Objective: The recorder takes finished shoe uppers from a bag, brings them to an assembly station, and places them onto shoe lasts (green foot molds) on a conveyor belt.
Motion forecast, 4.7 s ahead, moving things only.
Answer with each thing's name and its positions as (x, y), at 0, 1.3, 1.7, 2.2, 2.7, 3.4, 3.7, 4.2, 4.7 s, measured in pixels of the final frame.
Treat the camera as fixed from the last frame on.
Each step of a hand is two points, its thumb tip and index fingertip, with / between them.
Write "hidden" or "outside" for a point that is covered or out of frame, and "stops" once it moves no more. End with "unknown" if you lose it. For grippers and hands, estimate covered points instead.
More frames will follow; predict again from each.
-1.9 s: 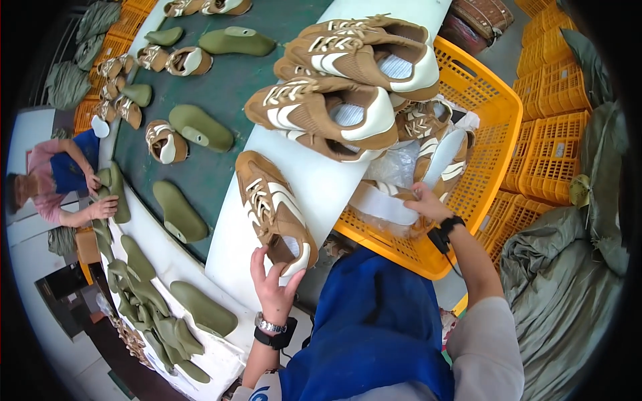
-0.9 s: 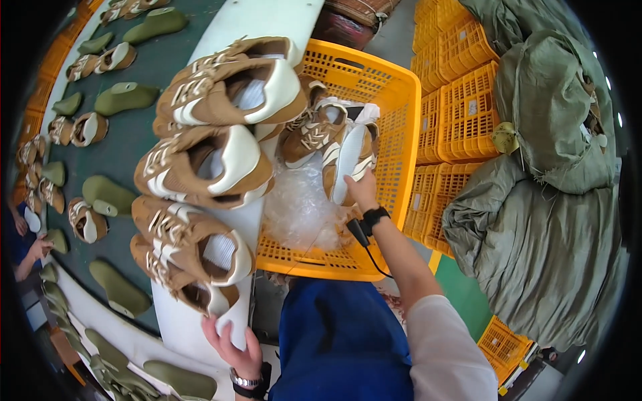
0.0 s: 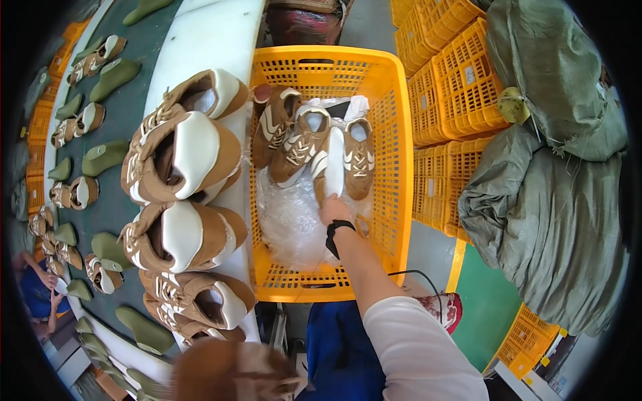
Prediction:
brown and white shoe upper: (236, 371) (205, 367) (205, 367) (205, 367) (205, 367) (205, 367) (205, 367) (205, 367) (199, 367)
brown and white shoe upper: (330, 168) outside (167, 369) (179, 319) stops
brown and white shoe upper: (359, 158) (359, 158) (359, 158) (359, 158) (351, 156) (355, 252) (342, 349) outside (157, 396)
left hand: (280, 372)/(268, 360) outside/(218, 392) (217, 394)/(199, 365) (283, 366)/(272, 346) (340, 327)/(334, 311) (329, 313)/(309, 287) (313, 375)/(297, 368) outside/(157, 388) (165, 395)/(164, 387)
right hand: (317, 209)/(332, 199) outside (188, 387)/(174, 388) (278, 216)/(267, 210) (350, 157)/(351, 140) (384, 276)/(374, 237) (376, 324)/(361, 295) outside outside

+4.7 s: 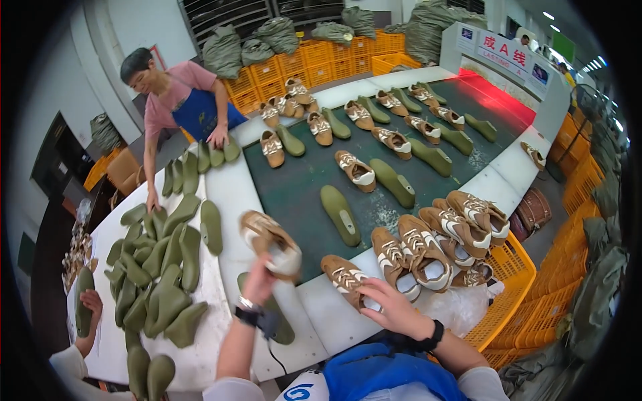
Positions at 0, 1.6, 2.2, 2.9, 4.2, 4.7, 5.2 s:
brown and white shoe upper: (351, 283) (413, 328) (421, 326) (429, 351) (321, 294) hidden hidden
brown and white shoe upper: (471, 276) (473, 263) (471, 267) (457, 276) (393, 256) (316, 258) (313, 275)
brown and white shoe upper: (475, 251) (475, 251) (498, 263) hidden (366, 296) stops
left hand: (264, 253)/(271, 251) (428, 327)/(424, 322) (435, 326)/(431, 319) (439, 344)/(428, 336) (306, 294)/(304, 287) (322, 294)/(302, 264) (300, 298)/(300, 276)
right hand: (364, 315)/(360, 293) (467, 272)/(467, 267) (496, 274)/(493, 272) (472, 273)/(472, 266) (404, 313)/(406, 293) (330, 323)/(322, 305) (325, 272)/(315, 256)

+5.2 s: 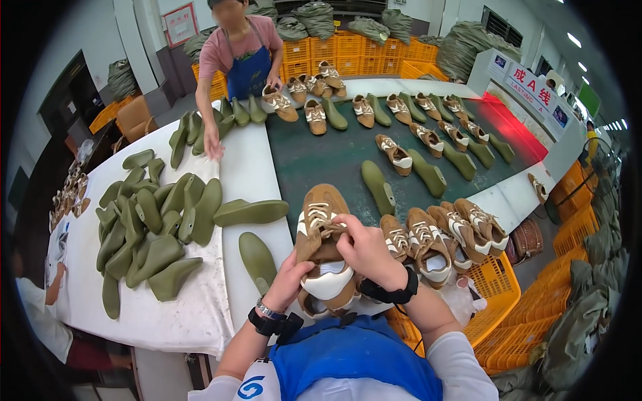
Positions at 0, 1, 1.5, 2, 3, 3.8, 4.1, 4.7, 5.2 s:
brown and white shoe upper: (324, 244) (302, 213) (297, 216) (292, 218) (309, 227) (346, 156) (358, 155) stops
green shoe last: (258, 263) (258, 263) (258, 263) (258, 263) (258, 263) (258, 263) (259, 262) (297, 188) (333, 187)
left hand: (309, 261)/(313, 241) (290, 219)/(287, 208) (286, 238)/(273, 199) (282, 243)/(275, 231) (289, 251)/(297, 243) (269, 290)/(255, 267) (266, 288)/(247, 268) (260, 232)/(247, 208) (238, 239)/(231, 213)
right hand: (343, 237)/(337, 220) (313, 271)/(309, 250) (315, 226)/(305, 207) (314, 234)/(299, 218) (334, 229)/(333, 213) (350, 183)/(349, 174) (306, 230)/(296, 226) (314, 196)/(307, 200) (340, 202)/(345, 191)

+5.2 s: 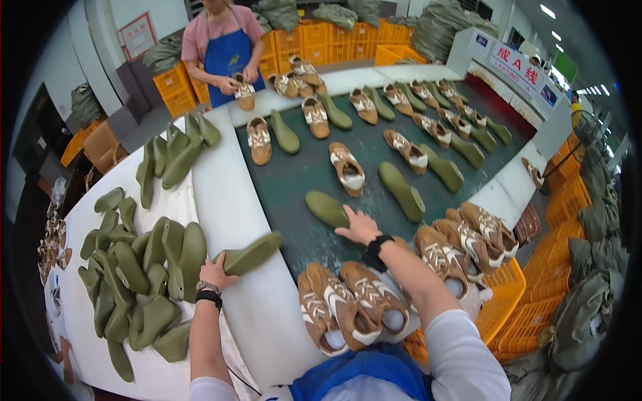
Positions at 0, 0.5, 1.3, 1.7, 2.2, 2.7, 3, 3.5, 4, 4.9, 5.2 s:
brown and white shoe upper: (341, 306) (341, 306) (349, 318) (348, 325) (328, 331) (314, 237) (315, 194) stops
green shoe last: (333, 213) (351, 236) (365, 235) stops
green shoe last: (249, 256) (247, 293) (254, 320) (254, 320) (254, 320) (254, 320) (252, 314) (270, 318) (268, 327) (261, 330) (263, 326)
green shoe last: (174, 343) (174, 343) (174, 343) (174, 343) (174, 343) (174, 343) (174, 343) (174, 343) (174, 343) (239, 335) (239, 323)
left hand: (235, 283)/(220, 254) (255, 324)/(223, 304) (332, 333)/(328, 319) (321, 346)/(335, 328) (303, 346)/(308, 332) (257, 333)/(235, 312) (261, 332)/(237, 313) (247, 325)/(261, 316) (233, 326)/(223, 316) (236, 321)/(238, 317) (277, 337)/(244, 321)
right hand: (342, 226)/(345, 211) (359, 265)/(361, 255) (356, 328)/(358, 313) (352, 341)/(354, 334) (335, 358)/(335, 346) (322, 255)/(317, 243) (310, 258)/(302, 244) (286, 335)/(283, 314) (284, 319)/(283, 297) (282, 338)/(278, 307) (282, 343)/(277, 309)

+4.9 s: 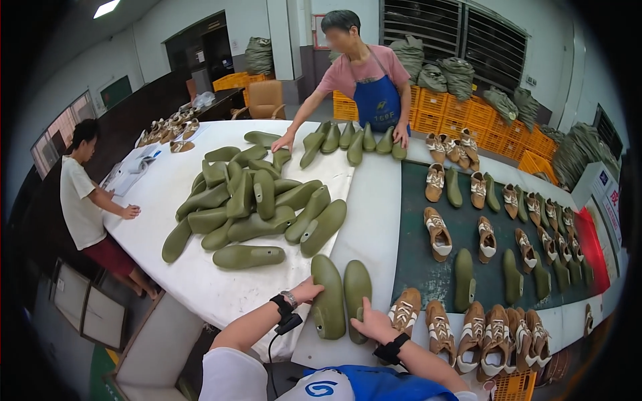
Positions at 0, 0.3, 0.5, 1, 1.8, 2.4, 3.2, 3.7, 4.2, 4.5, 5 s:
brown and white shoe upper: (440, 331) (440, 331) (440, 331) (444, 331) (451, 331) (456, 333) (456, 333) (456, 333) (456, 333) (456, 333) (451, 340)
brown and white shoe upper: (404, 313) (404, 313) (404, 313) (404, 313) (404, 313) (405, 318) (416, 302) (391, 291) (390, 197) (386, 172) (386, 172)
green shoe last: (358, 299) (367, 294) (370, 292) (421, 250) (437, 269) stops
green shoe last: (327, 296) (337, 287) (341, 283) stops
left hand: (329, 287)/(326, 287) (346, 320)/(334, 292) (342, 312)/(334, 288) (340, 309)/(335, 285) (364, 328)/(369, 309) (390, 323)/(393, 309) (413, 306)/(410, 283) (400, 284)/(413, 290) (344, 305)/(339, 290) (339, 312)/(335, 290) (412, 346)/(422, 328)
right hand: (354, 321)/(369, 298) (353, 324)/(368, 298) (361, 316)/(372, 293) (413, 269)/(424, 251) (437, 357)/(438, 350) (396, 343)/(409, 323) (441, 314)/(443, 305) (423, 330)/(431, 312) (405, 224)/(411, 204) (420, 311)/(416, 301) (418, 376)/(427, 366)

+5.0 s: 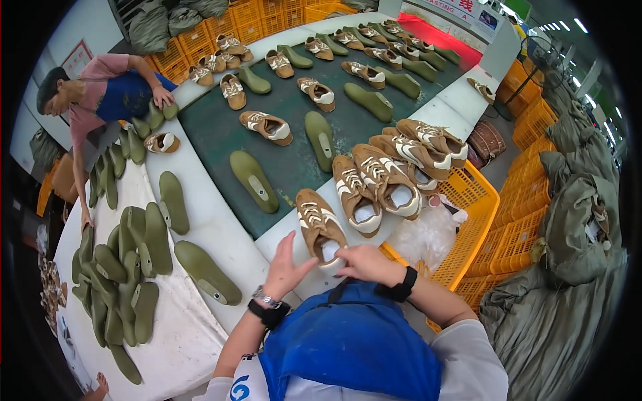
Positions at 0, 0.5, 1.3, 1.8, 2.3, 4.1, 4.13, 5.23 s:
brown and white shoe upper: (355, 194) (355, 194) (355, 194) (355, 194) (355, 194) (359, 194) (358, 196) (329, 236)
brown and white shoe upper: (321, 230) (310, 231) (314, 223) (310, 239) (251, 246) (231, 146) stops
left hand: (304, 258)/(295, 237) (302, 247)/(295, 231) (270, 233)/(254, 209) (285, 274)/(297, 265) (246, 257)/(238, 241) (240, 289)/(225, 269) (242, 285)/(230, 264) (295, 244)/(293, 223)
right hand: (341, 274)/(340, 259) (327, 241)/(324, 223) (321, 258)/(307, 257) (325, 225)/(324, 213) (283, 279)/(270, 263) (368, 236)/(366, 230) (364, 236)/(362, 230) (336, 257)/(329, 259)

